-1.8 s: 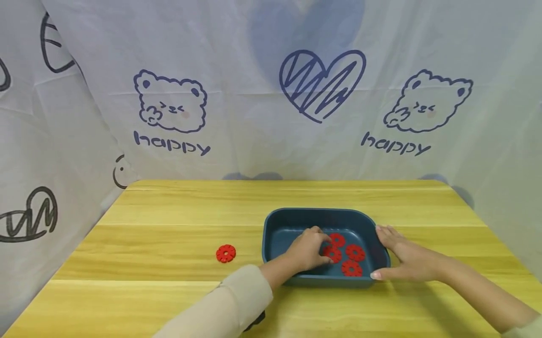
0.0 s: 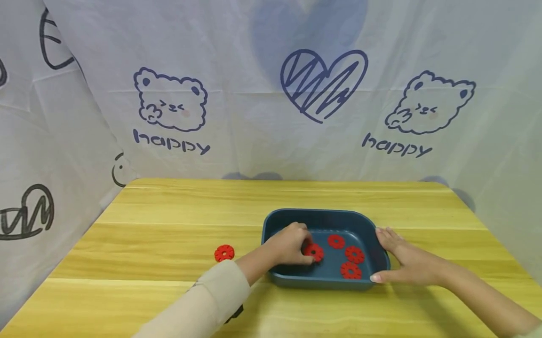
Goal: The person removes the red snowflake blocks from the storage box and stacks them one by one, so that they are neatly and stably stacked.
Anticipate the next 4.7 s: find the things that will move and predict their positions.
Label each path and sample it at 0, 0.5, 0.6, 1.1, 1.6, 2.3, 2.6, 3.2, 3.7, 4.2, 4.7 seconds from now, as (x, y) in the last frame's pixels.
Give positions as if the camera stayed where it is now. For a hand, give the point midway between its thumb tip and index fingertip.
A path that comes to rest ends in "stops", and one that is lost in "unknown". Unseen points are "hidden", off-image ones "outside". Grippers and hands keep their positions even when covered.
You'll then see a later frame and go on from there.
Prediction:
red snowflake block: (314, 253) (309, 243) (307, 242) (289, 246) (284, 243) (264, 234) (254, 237) (229, 242) (223, 247) stops
left hand: (308, 248) (303, 240) (302, 240) (287, 244) (281, 240) (262, 232) (252, 233) (228, 239) (222, 243) (223, 248) (222, 249)

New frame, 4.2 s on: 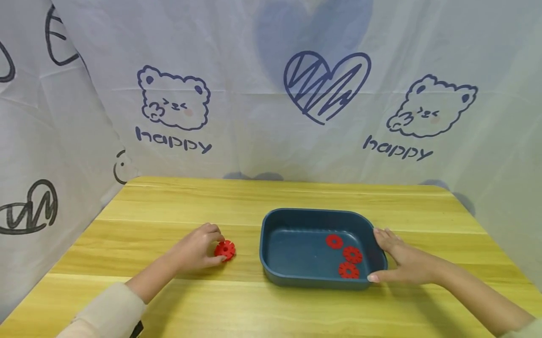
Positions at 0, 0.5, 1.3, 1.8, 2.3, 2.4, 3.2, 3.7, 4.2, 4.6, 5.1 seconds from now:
left hand: (224, 246) (222, 247) (223, 249) (224, 235) (244, 223) (251, 220) (294, 213) (315, 213) (332, 218) (330, 228) (326, 241)

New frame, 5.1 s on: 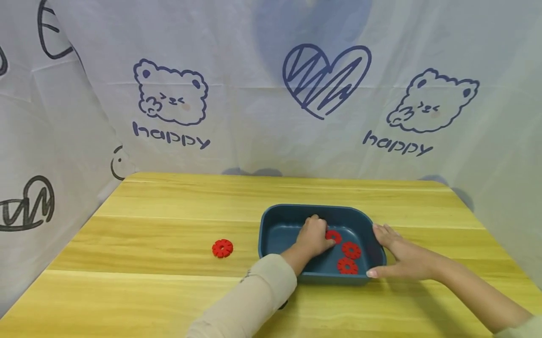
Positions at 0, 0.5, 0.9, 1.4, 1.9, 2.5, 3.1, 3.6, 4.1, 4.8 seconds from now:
red snowflake block: (333, 238) (332, 238) (331, 239) (340, 233) (334, 230) (318, 235) (293, 238) (272, 240) (249, 239) (221, 245)
left hand: (325, 238) (322, 239) (320, 238) (331, 229) (324, 227) (310, 233) (286, 236) (266, 240) (245, 239) (218, 244)

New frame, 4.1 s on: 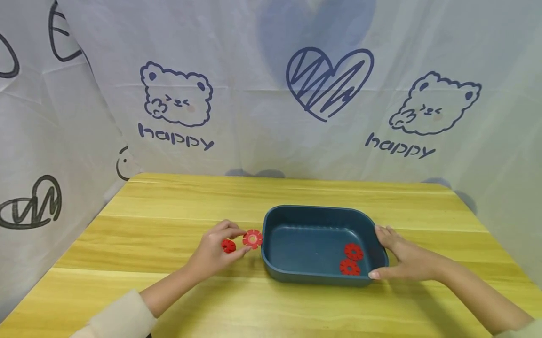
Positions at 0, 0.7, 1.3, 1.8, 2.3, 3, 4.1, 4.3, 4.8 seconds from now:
red snowflake block: (252, 238) (224, 245) stops
left hand: (248, 239) (221, 244) (221, 247) (224, 247) (221, 241) (264, 223) (336, 229) (344, 230) (354, 229)

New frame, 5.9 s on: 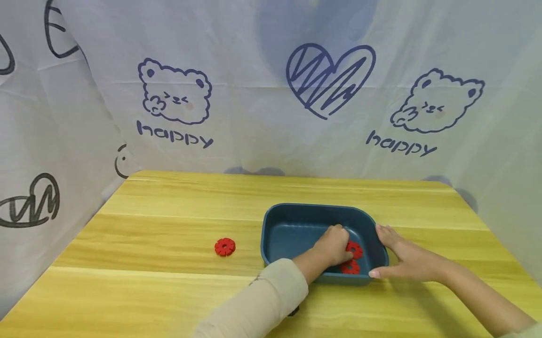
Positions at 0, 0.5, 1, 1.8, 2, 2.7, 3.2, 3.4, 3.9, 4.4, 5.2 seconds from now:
red snowflake block: (353, 250) (351, 243) (349, 237) (322, 242) (311, 245) (282, 244) (253, 241) (243, 240) (224, 244) stops
left hand: (340, 249) (341, 241) (339, 234) (313, 240) (303, 242) (277, 242) (249, 240) (239, 239) (223, 242) stops

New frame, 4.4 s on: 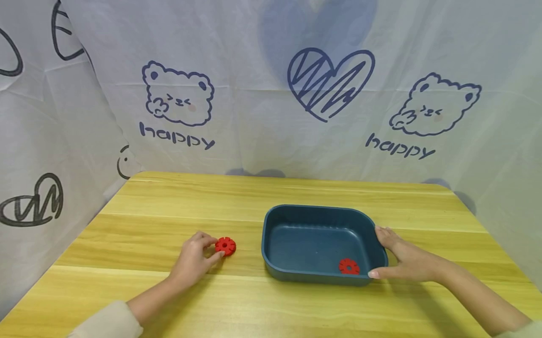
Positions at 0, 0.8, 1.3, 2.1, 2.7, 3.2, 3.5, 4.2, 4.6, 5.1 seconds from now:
left hand: (222, 243) (223, 244) (223, 237) (273, 215) (314, 226) (339, 234) (350, 241) (337, 259) (338, 259) (344, 261)

